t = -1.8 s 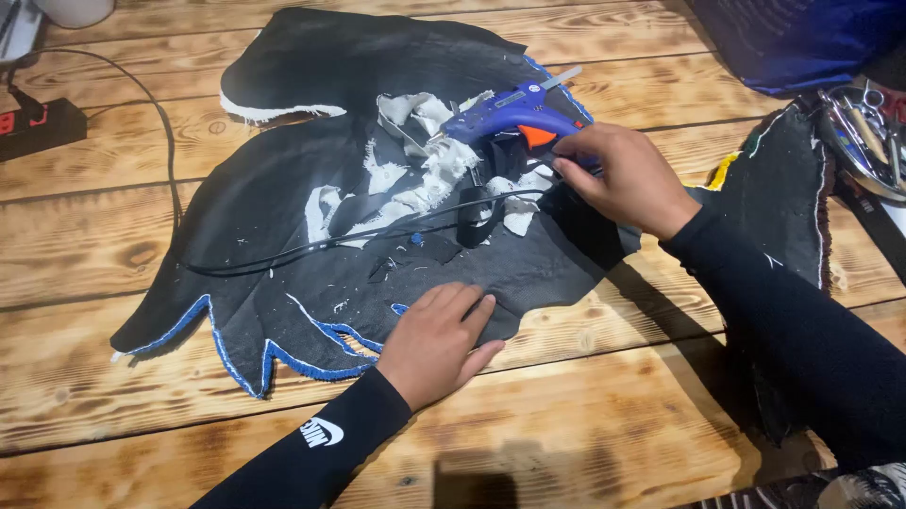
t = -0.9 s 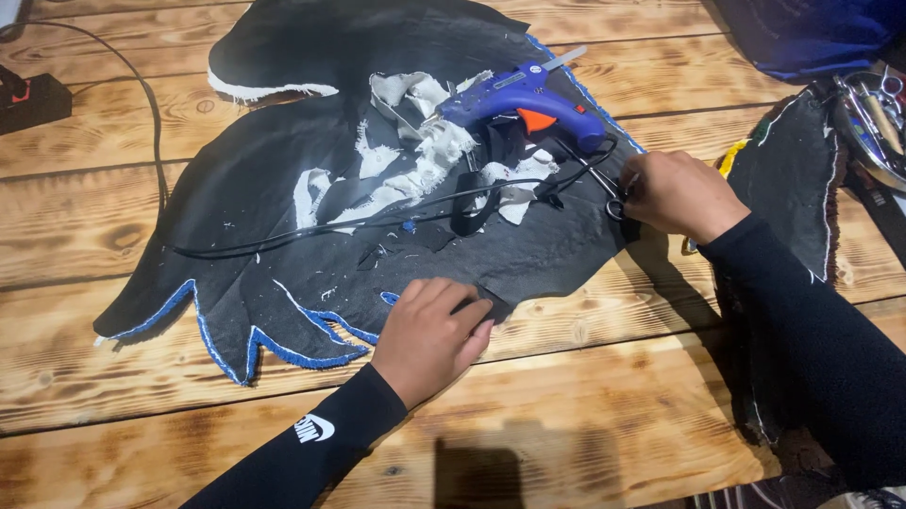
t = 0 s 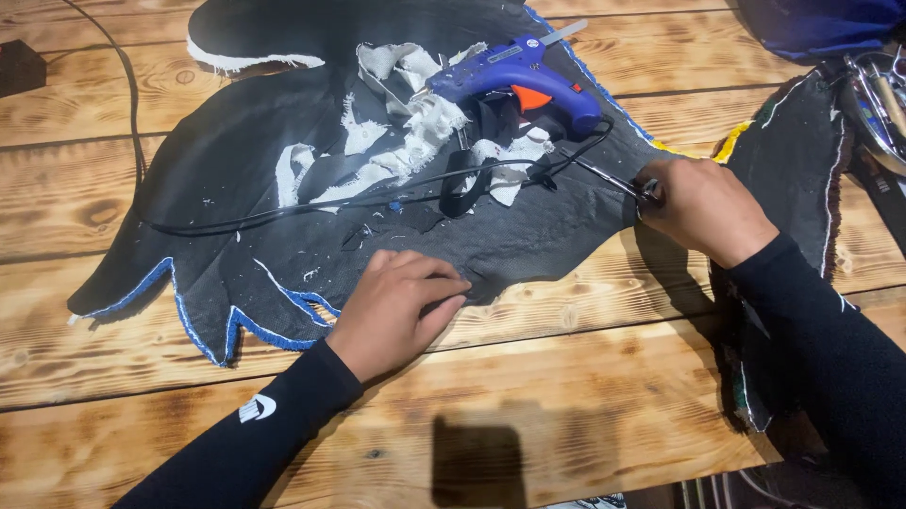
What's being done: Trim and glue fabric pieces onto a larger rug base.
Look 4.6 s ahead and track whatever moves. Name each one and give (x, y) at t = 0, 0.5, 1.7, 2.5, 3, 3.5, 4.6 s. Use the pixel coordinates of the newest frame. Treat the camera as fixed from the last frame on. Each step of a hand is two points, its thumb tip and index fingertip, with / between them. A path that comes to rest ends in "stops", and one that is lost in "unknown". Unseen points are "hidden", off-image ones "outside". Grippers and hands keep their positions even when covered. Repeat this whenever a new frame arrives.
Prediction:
silver metal scissors: (617, 184) (624, 286) (563, 274) (554, 279) (554, 280) (552, 285) (542, 280)
left hand: (460, 305)/(463, 291) (463, 280)/(464, 276) (463, 279)/(460, 279) (463, 280)/(461, 280) (459, 277)/(457, 277) (457, 275)/(457, 276) (451, 273)/(451, 272)
right hand: (648, 214)/(644, 186) (666, 333)/(686, 289) (617, 297)/(609, 260) (597, 301)/(594, 266) (604, 304)/(590, 266) (590, 316)/(590, 285) (578, 306)/(578, 285)

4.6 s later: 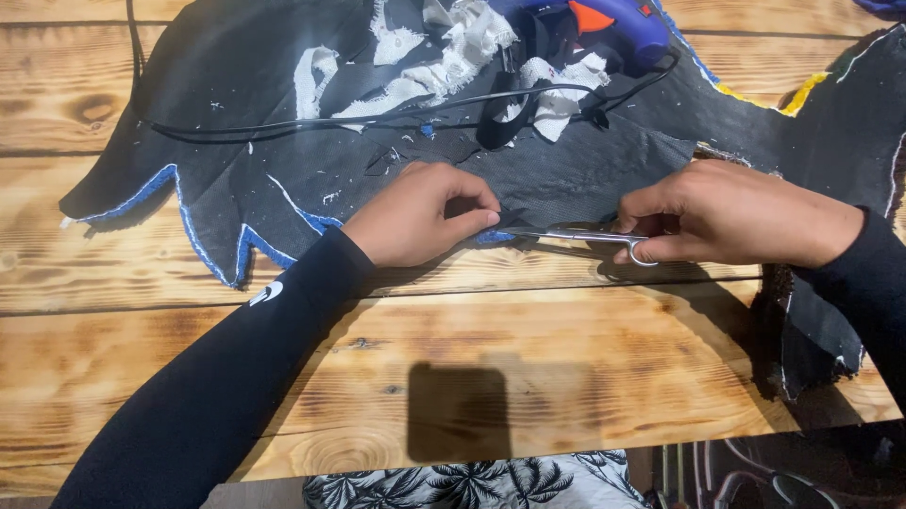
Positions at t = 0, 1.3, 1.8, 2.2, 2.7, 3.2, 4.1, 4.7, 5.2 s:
silver metal scissors: (587, 236) (574, 240) (574, 239) (583, 239) (583, 239) (581, 245) (575, 178) (582, 181) (582, 181)
right hand: (625, 267)/(626, 245) (617, 274)/(617, 247) (620, 274)/(621, 243) (630, 272)/(626, 243) (627, 274)/(628, 247) (621, 281)/(620, 255) (615, 231)/(620, 195) (503, 245)/(505, 223) (504, 250)/(507, 228)

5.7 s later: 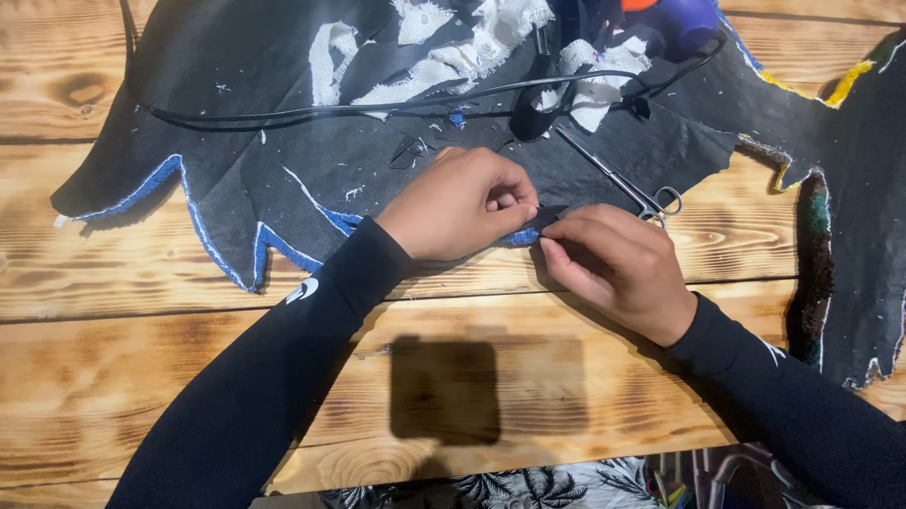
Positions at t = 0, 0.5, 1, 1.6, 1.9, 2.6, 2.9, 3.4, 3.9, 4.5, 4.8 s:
silver metal scissors: (616, 178) (616, 178) (616, 178) (616, 178) (616, 178) (614, 177) (606, 168) (618, 175) (622, 252) (611, 238) (613, 239)
left hand: (532, 212)/(524, 209) (532, 212)/(524, 209) (532, 211)/(521, 209) (533, 211)/(523, 208) (533, 210)/(520, 212) (529, 215)/(536, 219) (525, 228)/(526, 214) (523, 224)/(532, 189) (521, 223)/(533, 183) stops
right hand: (547, 247)/(553, 233) (534, 247)/(543, 232) (541, 250)/(547, 234) (531, 241)/(543, 234) (532, 243)/(538, 232) (668, 201)/(672, 188) (643, 216)/(652, 190) (643, 230)/(654, 205) (681, 293)/(686, 278) (660, 268)/(677, 245) (677, 274)/(676, 250)

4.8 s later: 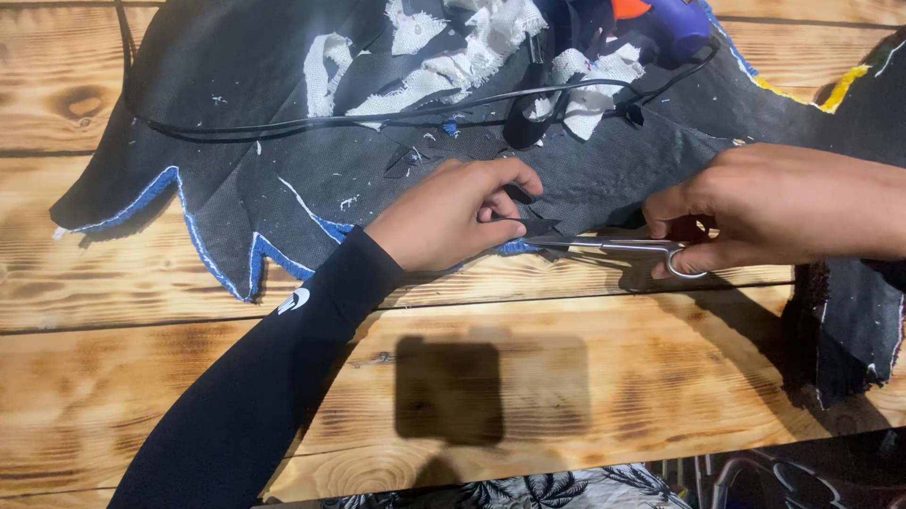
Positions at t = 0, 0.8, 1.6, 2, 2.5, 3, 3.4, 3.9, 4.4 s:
left hand: (522, 228)/(534, 191) (521, 229)/(533, 192) (523, 227)/(533, 190) (525, 226)/(535, 190) (508, 258)/(538, 196) (506, 225)/(534, 182) (506, 223)/(532, 181) stops
right hand: (675, 279)/(675, 256) (670, 279)/(685, 257) (675, 276)/(685, 243) (661, 275)/(670, 246) (670, 263)/(672, 244) (669, 269)/(670, 254) (659, 268)/(656, 244) (652, 266)/(645, 246) (655, 266)/(649, 247)

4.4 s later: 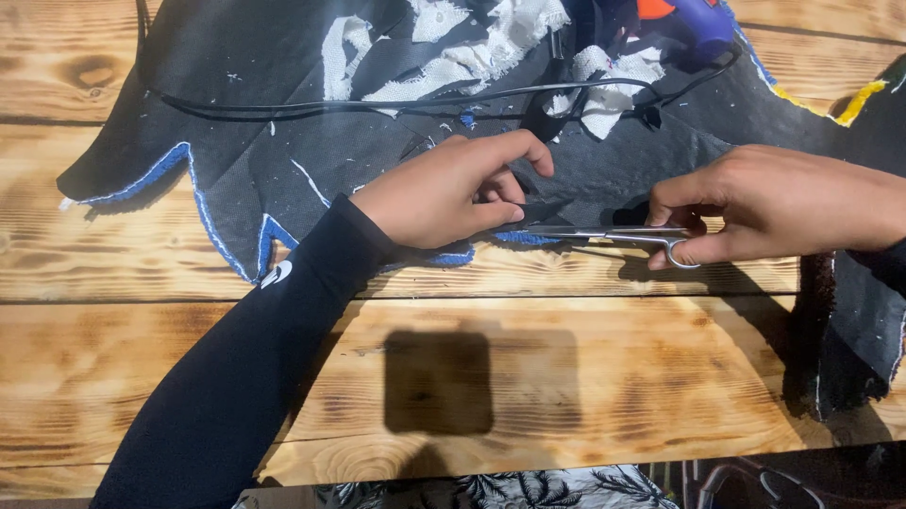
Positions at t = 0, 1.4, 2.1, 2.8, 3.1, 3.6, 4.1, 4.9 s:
silver metal scissors: (609, 233) (616, 229) (608, 234) (604, 239) (599, 239) (593, 238) (592, 246) (584, 246)
left hand: (520, 212)/(545, 171) (525, 207)/(543, 164) (525, 205)/(543, 164) (526, 202)/(542, 164) (521, 199)/(541, 163) (521, 198)/(536, 168) (503, 217)/(528, 183) (511, 200)/(525, 166)
right hand: (664, 269)/(659, 250) (672, 267)/(688, 231) (666, 278)/(685, 251) (654, 291)/(670, 249) (655, 285)/(682, 253) (653, 282)/(659, 247) (651, 293)/(658, 254) (646, 289)/(659, 261)

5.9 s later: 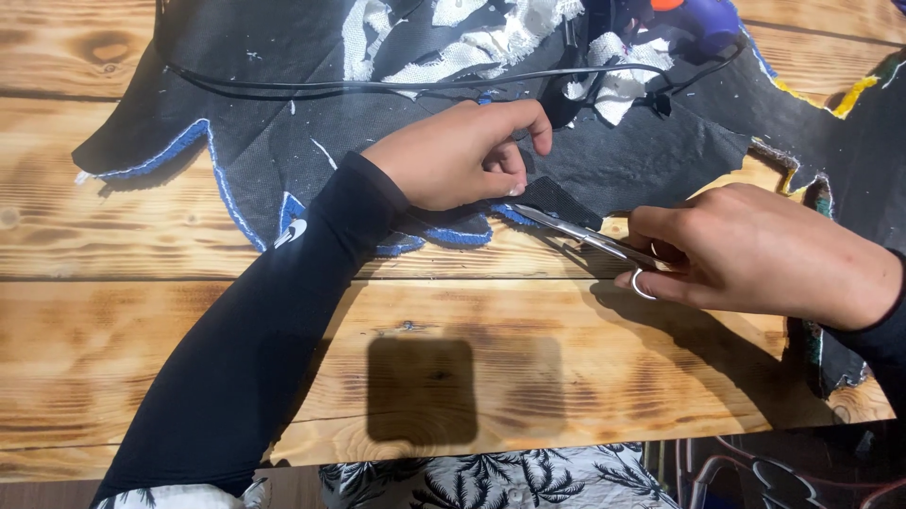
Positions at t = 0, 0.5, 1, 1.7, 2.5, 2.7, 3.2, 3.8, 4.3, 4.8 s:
silver metal scissors: (592, 238) (582, 237) (582, 238) (574, 237) (648, 240) (654, 231) (621, 257) (595, 269) (593, 269) (587, 267)
small black fabric scrap: (559, 199) (558, 198) (557, 191) (555, 186) (552, 113) (541, 91) hidden hidden hidden hidden
left hand: (523, 184)/(539, 150) (525, 182)/(537, 148) (528, 177)/(540, 142) (531, 169)/(540, 135) (511, 120)/(521, 106) (506, 98)/(506, 91) (513, 196)/(507, 186) (512, 231)/(504, 223) (516, 232)/(504, 227) (517, 251)/(509, 232)
right hand: (632, 289)/(649, 250) (620, 288)/(618, 240) (616, 294)/(629, 252) (615, 293)/(630, 254) (684, 296)/(729, 268) (687, 291)/(739, 264) (666, 310)/(700, 298) (626, 308)/(665, 310) (627, 313)/(663, 312) (620, 315)/(650, 314)

